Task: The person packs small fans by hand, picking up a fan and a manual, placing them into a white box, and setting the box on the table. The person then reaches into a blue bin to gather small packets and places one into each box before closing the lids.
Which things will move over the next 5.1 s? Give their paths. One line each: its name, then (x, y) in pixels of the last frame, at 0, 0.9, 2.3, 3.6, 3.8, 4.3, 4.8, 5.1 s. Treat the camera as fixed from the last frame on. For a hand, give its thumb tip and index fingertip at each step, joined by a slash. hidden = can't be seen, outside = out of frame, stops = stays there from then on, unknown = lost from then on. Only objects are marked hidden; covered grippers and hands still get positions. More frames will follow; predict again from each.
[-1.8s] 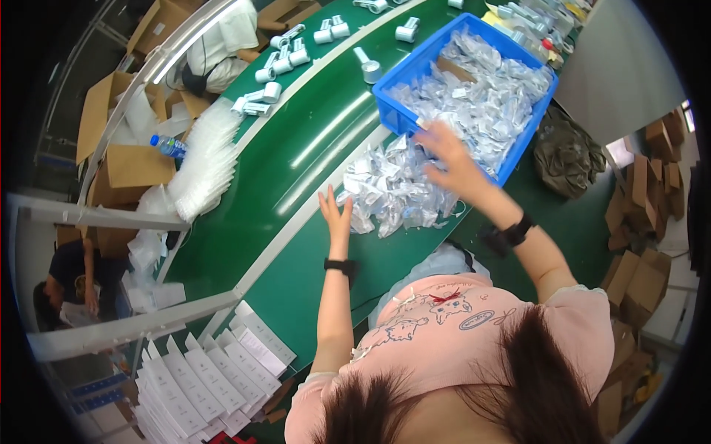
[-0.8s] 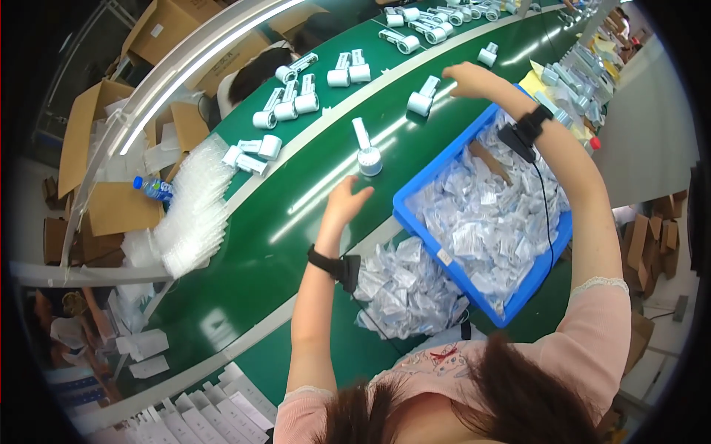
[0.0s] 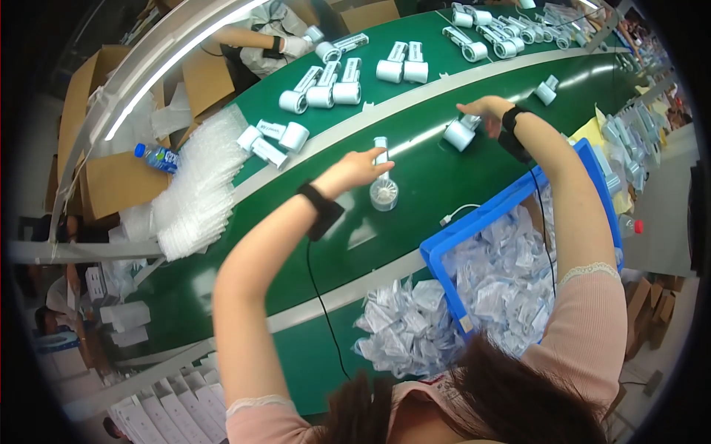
small pale blue handheld fan: (383, 183) (388, 105) (383, 108) (383, 108) (383, 108) (383, 108) hidden hidden
small pale blue handheld fan: (462, 131) (444, 57) hidden hidden hidden hidden hidden hidden
handful of small clear packets: hidden hidden (508, 335) (484, 269) (512, 255) (562, 283) (353, 341) (343, 340)
left hand: (388, 170)/(379, 153) (389, 88)/(372, 74) (400, 361)/(391, 321) (368, 375)/(345, 356) (367, 372)/(349, 355) (356, 361)/(345, 345) (303, 337)/(306, 316) (321, 337)/(310, 315)
right hand: (453, 105)/(470, 109) (432, 41)/(442, 37) (485, 394)/(492, 373) (494, 281)/(492, 250) (516, 267)/(519, 233) (572, 280)/(574, 244) (355, 336)/(361, 308) (351, 340)/(338, 321)

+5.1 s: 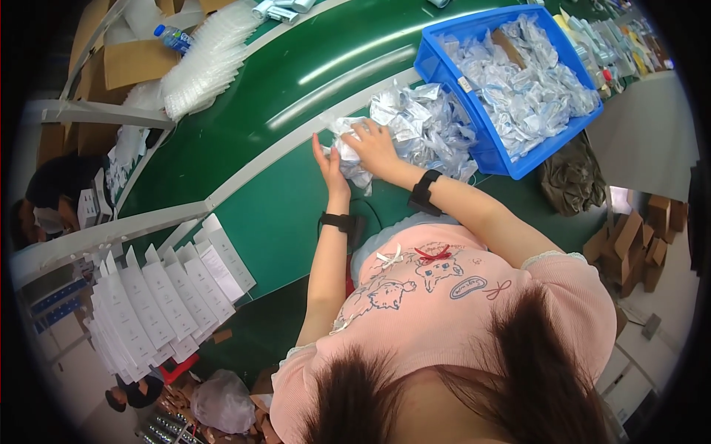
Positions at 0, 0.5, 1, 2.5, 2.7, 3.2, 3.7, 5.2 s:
handful of small clear packets: (353, 148) (372, 141) (365, 148) (365, 148) (365, 148) hidden hidden hidden
white product box: (226, 259) (226, 259) (226, 259) (261, 238) (269, 236) (258, 228) (245, 169) (230, 218)
fan in a bubble wrap bag: hidden hidden hidden (124, 105) (124, 105) (124, 105) (269, 94) (198, 243)
left hand: (332, 146)/(320, 133) (363, 141)/(354, 127) (301, 191)/(284, 177) (286, 241)/(255, 222) (277, 230)/(247, 216) (257, 219)/(247, 201) (283, 191)/(258, 165) (291, 212)/(266, 199)
right hand: (360, 163)/(348, 134) (390, 151)/(379, 114) (448, 129)/(441, 106) (455, 148)/(476, 149) (467, 160)/(486, 157) (363, 151)/(357, 137) (293, 77)/(307, 50) (369, 110)/(364, 100)

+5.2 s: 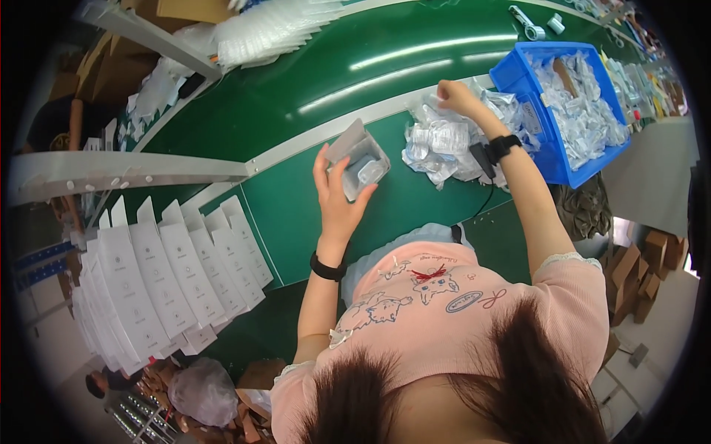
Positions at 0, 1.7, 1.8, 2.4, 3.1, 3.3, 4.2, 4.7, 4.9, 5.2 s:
white product box: (360, 162) (265, 76) (265, 66) (157, 151) stops
white product box: hidden (149, 338) (168, 342) (286, 198) (331, 181) (324, 193) (282, 236) stops
white product box: hidden hidden hidden (155, 289) (266, 224) (284, 222) (256, 251) stops
white product box: hidden hidden hidden (115, 301) (115, 301) (115, 301) (127, 371) (353, 161) (349, 176) (321, 205)
left hand: (371, 185)/(349, 165) (178, 389)/(151, 392) (194, 406)/(165, 406) (325, 231)/(288, 222) (299, 247)/(267, 233) (317, 248)/(285, 235) (163, 424)/(137, 442) (377, 223)/(370, 208) (333, 212)/(318, 198) (304, 224)/(282, 207)
right hand: (441, 102)/(438, 92) (304, 81)/(307, 37) (293, 70)/(299, 28) (342, 140)/(312, 135) (343, 142)/(335, 145) (333, 153)/(328, 153) (316, 234)/(303, 201) (375, 148)/(367, 135) (357, 160)/(353, 139) (339, 192)/(321, 150)

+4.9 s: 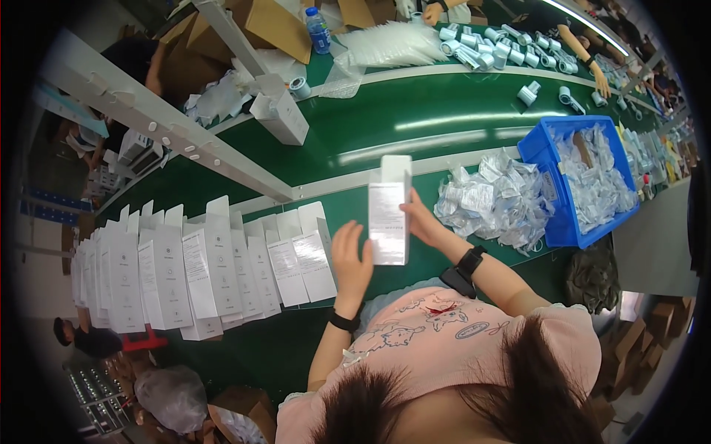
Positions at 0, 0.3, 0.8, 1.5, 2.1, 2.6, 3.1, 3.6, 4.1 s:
white product box: (389, 218) (359, 238) (361, 240) (373, 247) (373, 247) (373, 247) (386, 229) (393, 173) (404, 185)
fan in a bubble wrap bag: hidden hidden hidden (486, 120) (486, 120) (486, 120) (457, 120) (461, 114) (401, 154)
left hand: (370, 244)/(361, 227) (339, 251)/(322, 231) (366, 243)/(356, 215) outside unknown
right hand: (400, 204)/(398, 187) (380, 226)/(374, 186) unknown

